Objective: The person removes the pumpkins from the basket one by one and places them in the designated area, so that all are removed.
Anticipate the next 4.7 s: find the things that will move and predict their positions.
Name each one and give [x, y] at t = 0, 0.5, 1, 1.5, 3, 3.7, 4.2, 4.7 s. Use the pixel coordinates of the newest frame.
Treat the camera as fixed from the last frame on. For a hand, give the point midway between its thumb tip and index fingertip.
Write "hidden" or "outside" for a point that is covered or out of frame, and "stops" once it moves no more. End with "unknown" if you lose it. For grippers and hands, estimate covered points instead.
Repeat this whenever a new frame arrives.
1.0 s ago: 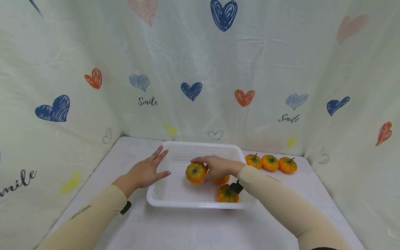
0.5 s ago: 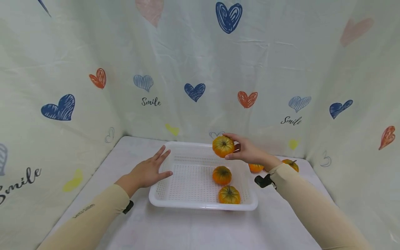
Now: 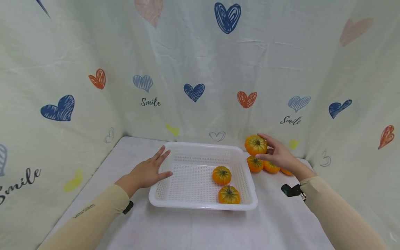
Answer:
small orange pumpkin: [256, 145] [267, 165] [264, 181] stops
right hand: [256, 146] [266, 165] [263, 181] [261, 183] [261, 184] [261, 184] [269, 184] [273, 157]

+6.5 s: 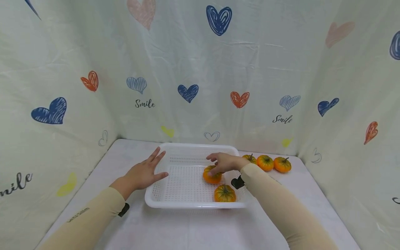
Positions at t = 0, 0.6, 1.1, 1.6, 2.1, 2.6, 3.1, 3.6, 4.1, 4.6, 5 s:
small orange pumpkin: [212, 175] [203, 175] [203, 176] [203, 177] [204, 170] [206, 161] [214, 153] [229, 149] [247, 149] [264, 156] [272, 162]
right hand: [205, 168] [200, 172] [200, 177] [199, 177] [200, 170] [202, 162] [211, 153] [226, 149] [246, 149] [263, 154] [271, 161]

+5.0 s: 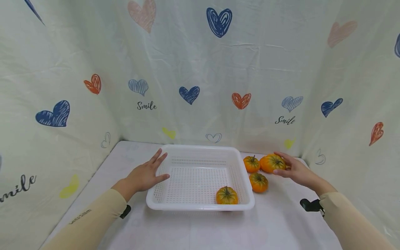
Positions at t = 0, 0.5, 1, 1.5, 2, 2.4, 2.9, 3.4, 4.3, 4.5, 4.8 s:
small orange pumpkin: [274, 164] [280, 171] [281, 180] [279, 181] [278, 183] stops
right hand: [273, 162] [278, 171] [279, 179] [278, 182] [278, 183] [278, 184] [278, 184] [278, 184] [278, 183] [278, 184] [283, 185]

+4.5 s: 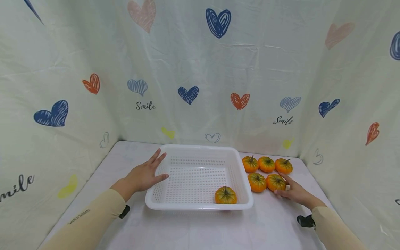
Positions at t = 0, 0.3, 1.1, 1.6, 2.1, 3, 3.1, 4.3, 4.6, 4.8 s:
small orange pumpkin: [226, 196] [226, 196] [226, 196] [226, 196] [226, 196] [225, 196] [225, 195] [214, 196] [211, 196] [210, 196]
right hand: [277, 184] [281, 184] [248, 155] [222, 167] [217, 181] [219, 191] [219, 192] [209, 191] [206, 190] [205, 191]

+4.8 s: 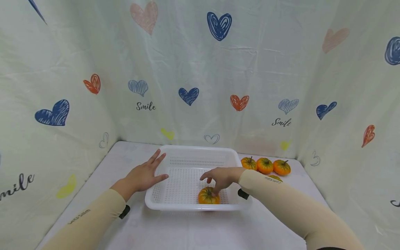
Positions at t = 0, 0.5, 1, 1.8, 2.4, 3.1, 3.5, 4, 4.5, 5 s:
small orange pumpkin: [209, 197] [206, 195] [200, 193] [194, 191] [192, 192] [188, 193] [187, 193] [187, 193] [187, 193] [192, 182]
right hand: [205, 191] [204, 195] [200, 193] [193, 190] [191, 191] [186, 193] [185, 194] [185, 194] [185, 194] [191, 183]

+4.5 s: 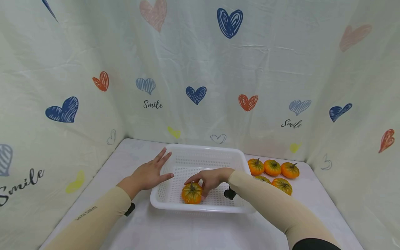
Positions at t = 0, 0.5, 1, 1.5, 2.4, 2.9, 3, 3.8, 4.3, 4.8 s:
small orange pumpkin: [192, 193] [198, 182] [220, 169] [250, 167] [293, 178] [303, 182] [303, 182] [303, 187] [300, 187] [299, 187]
right hand: [191, 194] [197, 183] [220, 170] [251, 169] [296, 180] [306, 183] [307, 184] [306, 189] [302, 189] [302, 188]

